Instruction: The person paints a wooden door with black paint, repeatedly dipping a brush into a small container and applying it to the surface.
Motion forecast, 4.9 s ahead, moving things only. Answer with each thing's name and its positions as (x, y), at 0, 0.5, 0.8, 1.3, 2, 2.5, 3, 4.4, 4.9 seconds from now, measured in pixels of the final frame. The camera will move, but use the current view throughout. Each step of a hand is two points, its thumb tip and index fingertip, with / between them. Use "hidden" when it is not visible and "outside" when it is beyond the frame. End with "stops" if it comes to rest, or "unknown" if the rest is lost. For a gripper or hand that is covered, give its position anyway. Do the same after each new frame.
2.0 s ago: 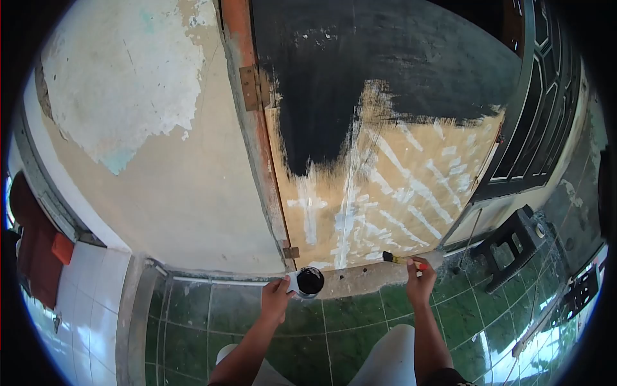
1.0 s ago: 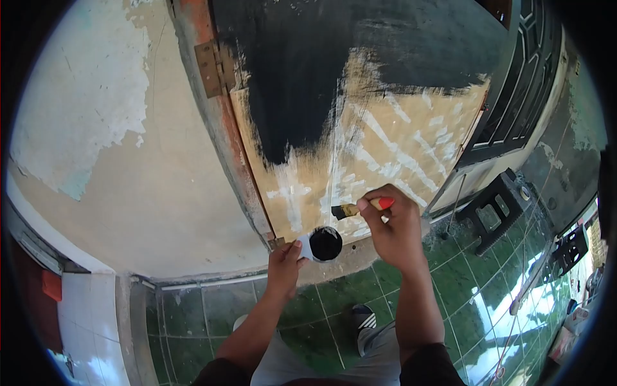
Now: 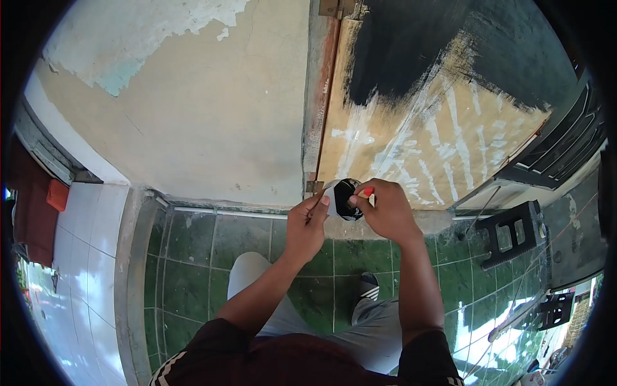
small container of black paint: (344, 199) (343, 192) (347, 189) (349, 189) (344, 184) (344, 185) (337, 183) (326, 251) (330, 252)
paintbrush with red-tipped wooden handle: (360, 197) (360, 192) (375, 187) (375, 189) (370, 193) (364, 197) (361, 192) (372, 78) (342, 151)
left hand: (325, 197)/(330, 191) (321, 193)/(325, 188) (325, 188)/(329, 184) (328, 187)/(332, 184) (320, 181)/(327, 181) (318, 181)/(327, 182) (311, 178)/(319, 180) (314, 245)/(316, 246) (318, 246)/(320, 248)
right hand: (355, 198)/(359, 195) (354, 194)/(359, 191) (373, 186)/(378, 182) (373, 194)/(377, 189) (368, 197)/(370, 191) (364, 199)/(366, 194) (363, 197)/(365, 189) (374, 87)/(373, 72) (345, 158)/(344, 152)

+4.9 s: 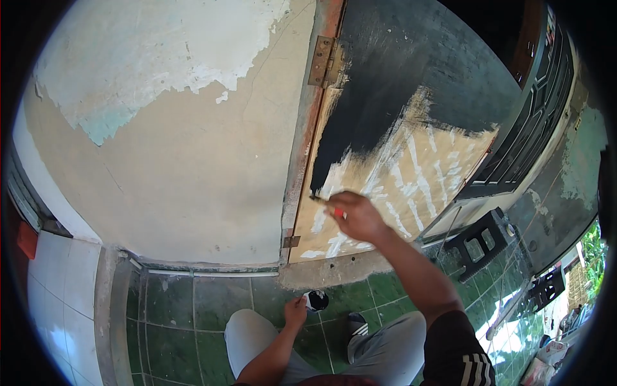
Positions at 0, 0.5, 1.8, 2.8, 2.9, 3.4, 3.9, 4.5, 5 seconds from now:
paintbrush with red-tipped wooden handle: (327, 206) (341, 156) (336, 139) (360, 130) (361, 129) (366, 131) (391, 94) (385, 112) (353, 130)
right hand: (331, 211)/(329, 206) (342, 169)/(339, 161) (339, 159)/(336, 151) (361, 144)/(360, 132) (365, 144)/(363, 132) (373, 129)/(372, 127) (396, 94)/(395, 96) (387, 108)/(387, 108) (351, 142)/(354, 130)

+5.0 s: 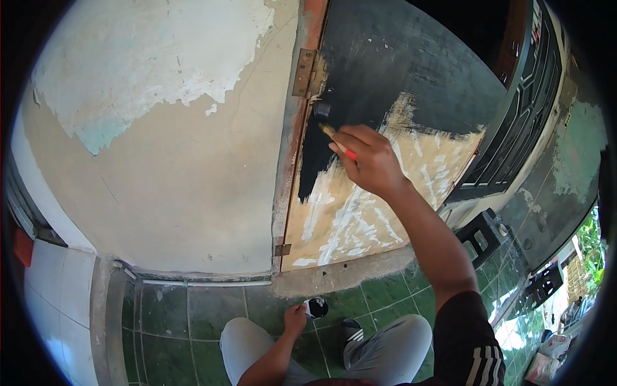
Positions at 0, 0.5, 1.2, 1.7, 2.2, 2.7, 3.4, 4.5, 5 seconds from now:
small container of black paint: (316, 308) (317, 307) (315, 308) (318, 309) (316, 309) (318, 309) (312, 282) (327, 241) (332, 242)
paintbrush with red-tipped wooden handle: (335, 138) (382, 59) (348, 120) (357, 73) (344, 76) (327, 136) (369, 239) (340, 236) (343, 237)
left hand: (304, 304)/(306, 307) (304, 302)/(306, 306) (305, 304)/(305, 307) (305, 304)/(307, 307) (303, 304)/(305, 308) (306, 304)/(308, 308) (294, 278)/(297, 281) (311, 235)/(316, 239) (314, 237)/(319, 240)
right hand: (333, 149)/(335, 137) (390, 55)/(390, 55) (350, 116)/(352, 116) (354, 81)/(359, 75) (342, 75)/(345, 71) (329, 150)/(326, 143) (375, 232)/(376, 233) (335, 235)/(339, 233) (341, 234)/(345, 232)

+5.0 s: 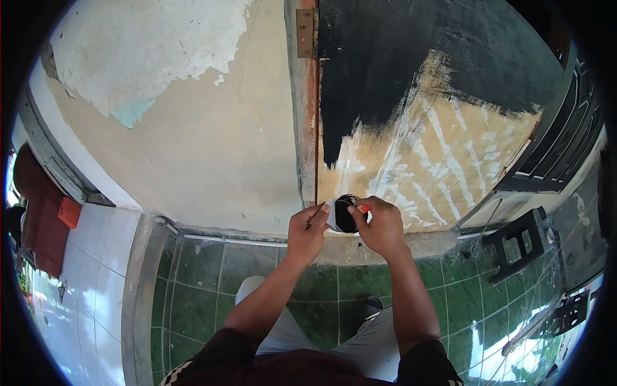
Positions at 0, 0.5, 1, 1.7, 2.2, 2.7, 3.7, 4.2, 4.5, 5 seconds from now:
small container of black paint: (346, 214) (339, 216) (315, 208) (318, 194) (332, 185) (325, 183) (317, 210) (320, 213) stops
paintbrush with red-tipped wooden handle: (357, 210) (353, 212) (323, 201) (331, 193) (356, 191) (372, 106) (361, 71) (368, 71) (368, 70) (367, 65)
left hand: (326, 206)/(334, 210) (317, 207)/(324, 215) (295, 196)/(301, 206) (298, 180)/(306, 192) (306, 170)/(316, 183) (299, 172)/(307, 182) (292, 198)/(302, 206) (296, 202)/(305, 210) stops
right hand: (354, 206)/(360, 205) (348, 212)/(355, 208) (319, 200)/(327, 200) (327, 194)/(334, 193) (357, 194)/(359, 187) (377, 109)/(380, 101) (363, 77)/(366, 66) (365, 79)/(371, 69) (366, 80)/(372, 69) (364, 71)/(371, 61)

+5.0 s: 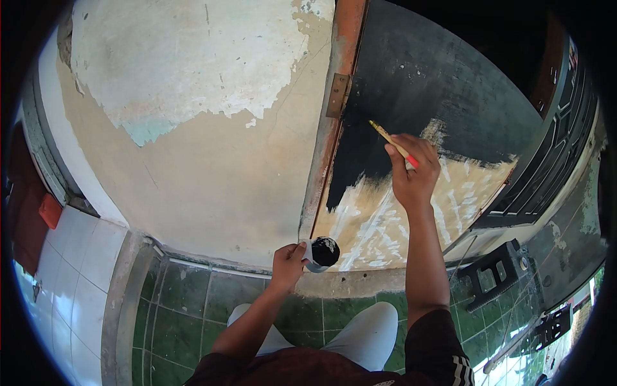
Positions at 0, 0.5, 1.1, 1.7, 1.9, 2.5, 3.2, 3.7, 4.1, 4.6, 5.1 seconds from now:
small container of black paint: (323, 253) (320, 257) (320, 258) (321, 262) (321, 263) (319, 270) (314, 278) (315, 279) (311, 280) stops
paintbrush with red-tipped wooden handle: (390, 140) (391, 125) (393, 119) (397, 100) (362, 149) (357, 166) (340, 197) (359, 168) (342, 188) (395, 139) (384, 118)
left hand: (303, 243)/(309, 250) (299, 245)/(306, 254) (299, 247)/(305, 254) (302, 253)/(306, 259) (301, 253)/(307, 261) (298, 261)/(303, 267) (295, 268)/(299, 274) (296, 271)/(300, 275) (292, 271)/(295, 275) stops
right hand: (387, 144)/(394, 137) (391, 124)/(397, 121) (392, 117)/(396, 117) (394, 98)/(400, 98) (362, 148)/(366, 149) (354, 175)/(356, 171) (339, 213)/(338, 210) (359, 169)/(364, 167) (341, 188)/(345, 187) (390, 148)/(394, 143) (385, 120)/(384, 117)

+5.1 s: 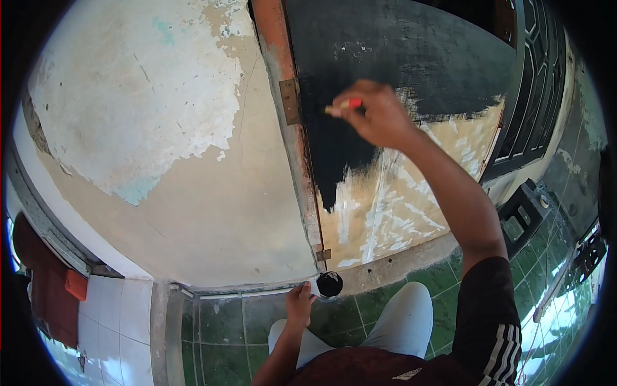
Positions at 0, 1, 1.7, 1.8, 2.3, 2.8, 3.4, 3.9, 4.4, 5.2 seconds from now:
small container of black paint: (328, 286) (334, 284) (332, 288) (331, 288) (328, 291) (327, 293) (329, 291) (336, 280) (346, 277) (347, 274)
paintbrush with red-tipped wooden handle: (338, 108) (373, 144) (372, 130) (366, 151) (353, 195) (351, 235) (361, 186) (377, 256) (354, 270) (356, 275)
left hand: (306, 283)/(312, 286) (312, 282)/(318, 284) (309, 285)/(315, 288) (310, 285)/(316, 289) (307, 288)/(313, 291) (306, 290)/(312, 294) (307, 289)/(313, 293) (316, 279)/(321, 283) (329, 275)/(332, 273) (332, 273)/(336, 272)
right hand: (340, 110)/(338, 107) (381, 164)/(374, 157) (370, 142)/(369, 135) (371, 170)/(366, 161) (354, 201)/(350, 196) (357, 247)/(350, 240) (370, 206)/(365, 197) (381, 256)/(383, 253) (351, 270)/(354, 269) (353, 277)/(354, 275)

